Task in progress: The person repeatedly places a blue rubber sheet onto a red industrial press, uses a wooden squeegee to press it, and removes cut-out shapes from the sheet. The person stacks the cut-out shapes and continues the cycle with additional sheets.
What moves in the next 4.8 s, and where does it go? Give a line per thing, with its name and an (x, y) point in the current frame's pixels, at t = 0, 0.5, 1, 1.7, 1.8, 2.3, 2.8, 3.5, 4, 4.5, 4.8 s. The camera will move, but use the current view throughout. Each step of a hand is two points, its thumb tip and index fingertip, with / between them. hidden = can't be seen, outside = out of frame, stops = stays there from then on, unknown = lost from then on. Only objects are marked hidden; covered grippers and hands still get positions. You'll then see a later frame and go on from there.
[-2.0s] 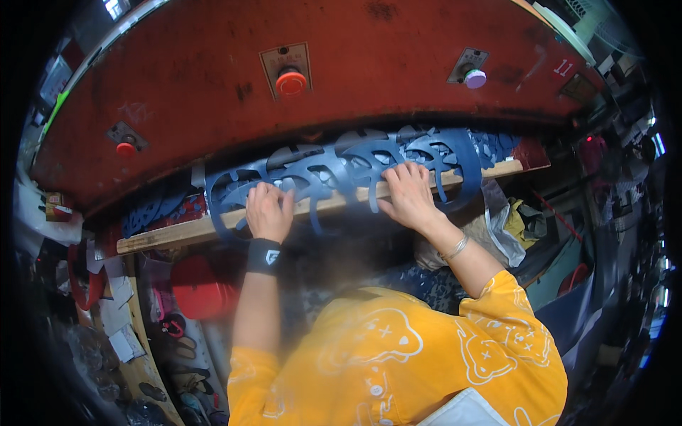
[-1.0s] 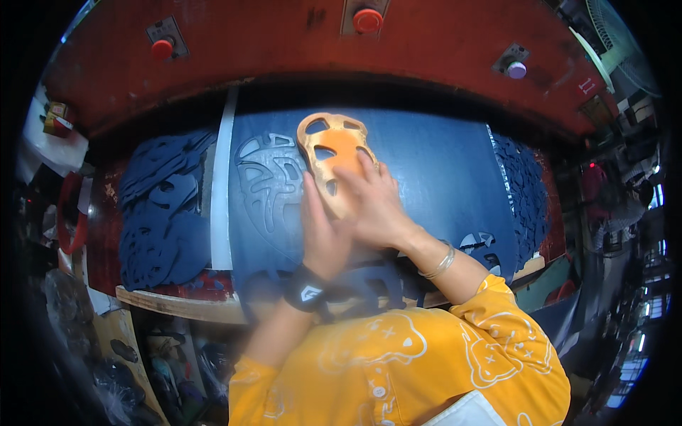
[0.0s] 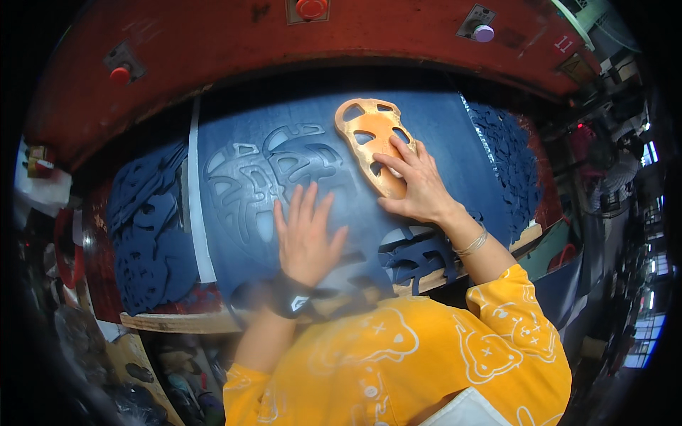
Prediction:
orange shoe-shaped cutting die: (378, 147) (387, 156) (401, 181) (401, 181) (401, 181) (401, 181) (380, 134) (433, 124) (494, 123) (460, 133) (481, 116)
blue rubber sheet: (352, 197) (352, 197) (372, 236) (377, 227) (376, 225) (364, 216) (362, 176) stops
wood-edged sliding press table: (346, 300) (358, 295) (368, 284) (384, 273) (384, 272) (377, 284) (389, 271) stops
left hand: (340, 229)/(331, 196) (344, 292)/(344, 286) (343, 273)/(337, 276) (334, 264)/(330, 261) (333, 263)/(329, 259) (338, 270)/(334, 265) (391, 231)/(395, 204) (364, 152)/(350, 155) (429, 116)/(416, 85) (407, 184)/(411, 143) (473, 159)/(465, 135)
right hand: (386, 200)/(379, 159) (378, 162)/(382, 160) (547, 125)/(587, 120) (433, 262)/(442, 245) (431, 263)/(443, 245) (442, 263)/(449, 247) (378, 178)/(375, 125) (458, 142)/(429, 103) (519, 140)/(495, 103) (472, 164)/(466, 119) (501, 140)/(485, 96)

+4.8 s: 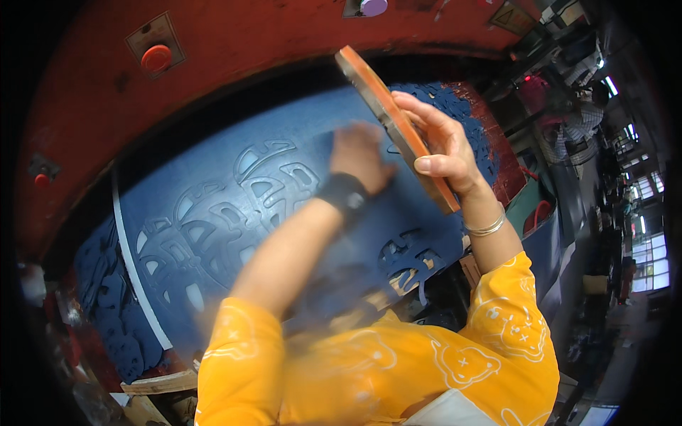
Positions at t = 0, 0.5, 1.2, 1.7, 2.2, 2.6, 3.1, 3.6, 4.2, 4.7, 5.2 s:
orange shoe-shaped cutting die: (396, 128) (360, 151) (356, 153) (346, 153) (346, 153) (346, 153) (346, 153) (348, 191) (398, 184) (442, 183) (469, 198)
blue rubber sheet: (293, 213) (293, 213) (293, 213) (287, 242) (300, 238) (298, 213) (294, 242) (303, 247) stops
wood-edged sliding press table: (346, 317) (346, 317) (346, 317) (335, 306) (347, 293) (331, 268) (348, 291) (359, 340) stops
left hand: (402, 175)/(388, 147) (271, 229)/(256, 187) (214, 288)/(211, 277) (283, 325)/(274, 328) (262, 310)/(255, 316) (251, 300)/(243, 304) (283, 325)/(275, 332) (381, 328)/(382, 315) (415, 226)/(402, 232) (375, 282)/(367, 274) (386, 255)/(388, 232)
right hand: (420, 165)/(393, 105) (378, 199)/(358, 153) (390, 210)/(405, 164) (444, 130)/(484, 100) (414, 236)/(416, 213) (369, 257)/(367, 241) (403, 263)/(396, 242) (375, 263)/(364, 218) (434, 232)/(404, 194) (469, 218)/(456, 177) (456, 234)/(456, 216)

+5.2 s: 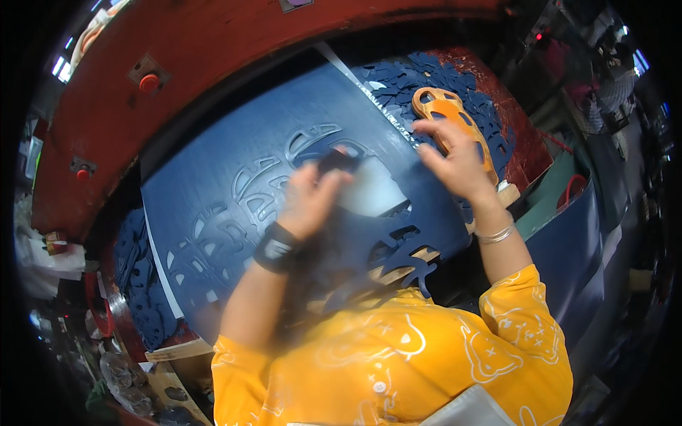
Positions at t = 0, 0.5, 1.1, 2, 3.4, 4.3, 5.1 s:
blue rubber sheet: (293, 192) (295, 196) (281, 203) (274, 202) (276, 194) (254, 224) (252, 227)
bunch of blue rubber cut-outs: (337, 162) (209, 96) (264, 215) (247, 186) (213, 162) (229, 249) (119, 187)
left hand: (336, 176)/(340, 154) (170, 127)/(178, 105) (295, 231)/(307, 199) (245, 187)/(250, 164) (176, 161)/(187, 143) (247, 278)/(251, 247) (85, 206)/(97, 187)
right hand: (423, 154)/(417, 132) (379, 164)/(377, 161) (387, 171)/(383, 165) (276, 232)/(289, 221) (317, 191)/(326, 195) (307, 197)/(306, 179) (268, 231)/(280, 230)

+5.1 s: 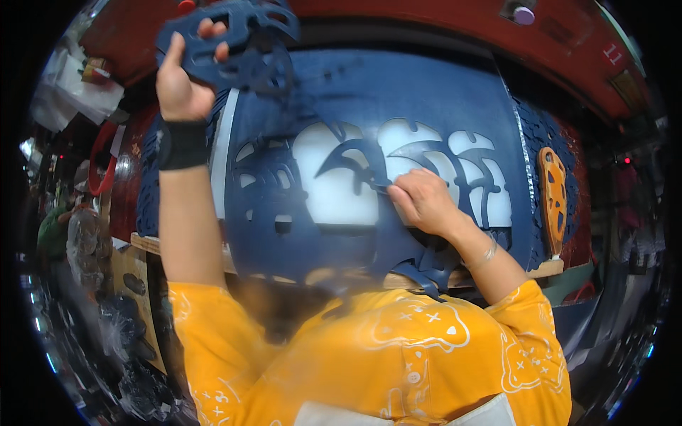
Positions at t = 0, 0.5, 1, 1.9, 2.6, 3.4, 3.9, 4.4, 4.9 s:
orange shoe-shaped cutting die: (553, 198) (553, 198) (553, 198) (553, 198) (553, 198) (552, 182) (521, 233) (621, 259) (389, 108)
blue rubber sheet: (373, 176) (369, 179) (357, 182) (354, 155) (372, 160) (415, 168) (389, 160) (379, 158) (379, 158)
bunch of blue rubber cut-outs: (232, 45) (264, 195) (215, 154) (109, 106) hidden hidden hidden hidden hidden
left hand: (175, 39)/(206, 26) (277, 260)/(308, 226) (200, 152)/(199, 122) (69, 110)/(82, 81) (284, 126)/(274, 91) (273, 168)/(264, 134) (285, 166)/(275, 132) (297, 169)/(283, 133) (308, 175)/(268, 137)
right hand: (389, 190)/(397, 195) (398, 193)/(405, 198) (377, 179)/(391, 151) (368, 191)/(370, 191) (480, 168)/(492, 141) (540, 203)/(558, 173) (559, 237)/(525, 202) (537, 274)/(622, 264) (400, 163)/(401, 101)

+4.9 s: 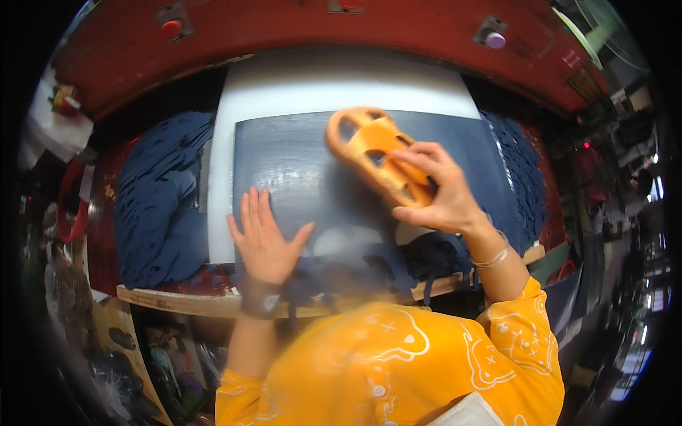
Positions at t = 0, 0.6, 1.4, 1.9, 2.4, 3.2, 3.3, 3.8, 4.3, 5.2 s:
orange shoe-shaped cutting die: (382, 158) (284, 149) (293, 164) (299, 164) (305, 163) (305, 163) (305, 163) (305, 163) (305, 163) (290, 150)
blue rubber sheet: (357, 202) (357, 202) (357, 202) (357, 202) (357, 202) (373, 222) (372, 225) (374, 225) (375, 221) (366, 209)
wood-edged sliding press table: (346, 305) (346, 305) (346, 305) (346, 305) (346, 305) (348, 251) (346, 245) (347, 238) (349, 246) (347, 297)
left hand: (307, 226)/(262, 193) (314, 226)/(272, 211) (311, 228)/(271, 211) (288, 234)/(266, 213) (288, 234)/(266, 215) (352, 283)/(336, 283) (352, 280)/(336, 281) (351, 274)/(333, 278) (346, 274)/(335, 279) (329, 213)/(274, 170)
right hand: (403, 213)/(397, 155) (293, 191)/(283, 162) (325, 190)/(313, 164) (353, 225)/(351, 177) (354, 229)/(351, 185) (575, 139)/(603, 145) (573, 168)/(598, 168) (430, 281)/(440, 262) (435, 292)/(441, 267) (301, 195)/(294, 138)

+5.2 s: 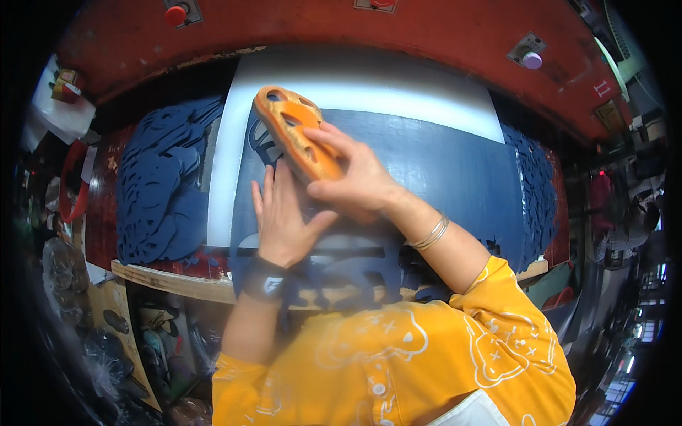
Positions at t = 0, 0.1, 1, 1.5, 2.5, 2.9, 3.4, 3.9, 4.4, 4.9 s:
orange shoe-shaped cutting die: (303, 141) (326, 140) (368, 167) (375, 172) hidden hidden (401, 200) (366, 157) (393, 151) (410, 149)
blue rubber sheet: (378, 208) (378, 208) (378, 208) (378, 208) (384, 233) (386, 235) (382, 232) (378, 202) stops
wood-edged sliding press table: (341, 297) (341, 297) (341, 297) (341, 297) (372, 258) (383, 262) (377, 273) (363, 292) stops
left hand: (337, 213)/(283, 161) (327, 216)/(287, 169) (315, 225)/(274, 187) (276, 257)/(272, 231) (351, 272)/(340, 266) (344, 265)/(334, 260) (346, 267)/(337, 260) (374, 252)/(376, 238) (385, 214)/(378, 196) (356, 185)/(337, 195)
right hand: (310, 193)/(308, 129) (332, 166)/(321, 123) (384, 229)/(371, 183) (419, 243)/(432, 208) (560, 236)/(587, 232) (447, 284)/(456, 266) (444, 297)/(455, 270) (374, 213)/(372, 159) (410, 188)/(389, 135) (436, 179)/(403, 128)

